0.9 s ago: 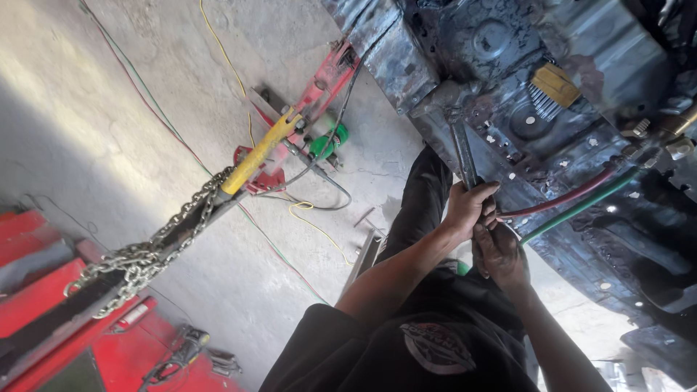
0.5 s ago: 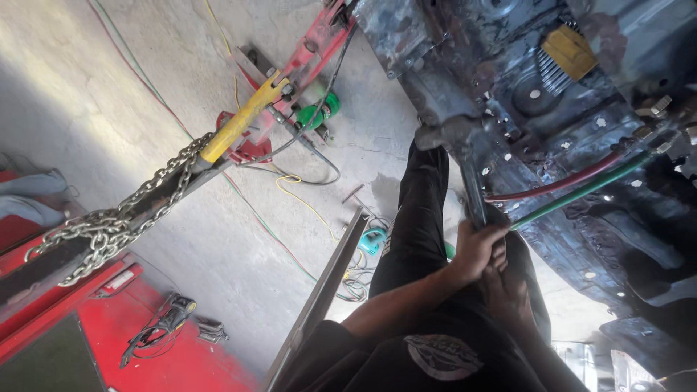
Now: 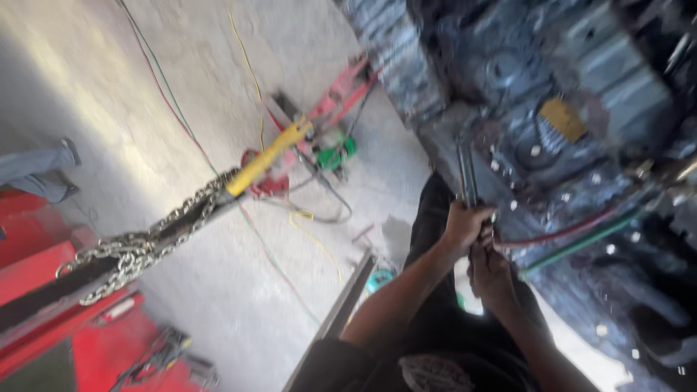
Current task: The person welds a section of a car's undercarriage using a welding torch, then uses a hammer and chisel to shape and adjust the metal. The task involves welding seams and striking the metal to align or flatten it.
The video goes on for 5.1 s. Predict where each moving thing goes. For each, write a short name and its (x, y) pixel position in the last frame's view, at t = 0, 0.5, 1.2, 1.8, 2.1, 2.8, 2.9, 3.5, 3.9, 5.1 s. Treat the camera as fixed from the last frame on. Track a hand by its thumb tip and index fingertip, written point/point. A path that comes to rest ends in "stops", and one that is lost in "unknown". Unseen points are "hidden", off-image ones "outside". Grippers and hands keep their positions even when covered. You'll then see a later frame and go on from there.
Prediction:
metal-handled hammer: (466, 172) (469, 178) (482, 178) (499, 164) (518, 154) (551, 158) (547, 159) (538, 167) (498, 164) (492, 167)
left hand: (494, 209)/(490, 215) (507, 208)/(500, 212) (513, 214)/(502, 219) (534, 201)/(530, 207) (558, 188)/(551, 198) (580, 201)/(588, 206) (575, 201)/(581, 207) (572, 194)/(565, 218) (534, 197)/(532, 207) (520, 204)/(516, 212)
right hand: (474, 247)/(472, 261) (485, 263)/(484, 249) (495, 254)/(490, 274) (514, 237)/(510, 270) (530, 228)/(519, 256) (561, 230)/(545, 266) (558, 231)/(540, 271) (547, 234)/(530, 263) (512, 248)/(513, 240) (503, 238)/(500, 266)

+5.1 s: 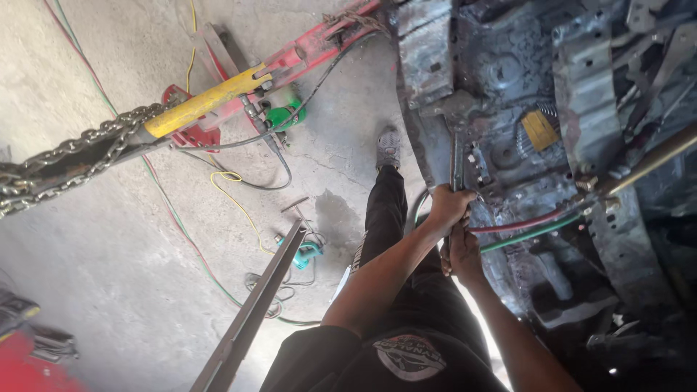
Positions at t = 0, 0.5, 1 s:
metal-handled hammer: (458, 157) (481, 155) (478, 164)
left hand: (474, 194)/(470, 201) (503, 187)/(491, 194) (498, 194)/(492, 203)
right hand: (457, 222)/(449, 247) (489, 213)/(477, 234) (480, 219)/(464, 244)

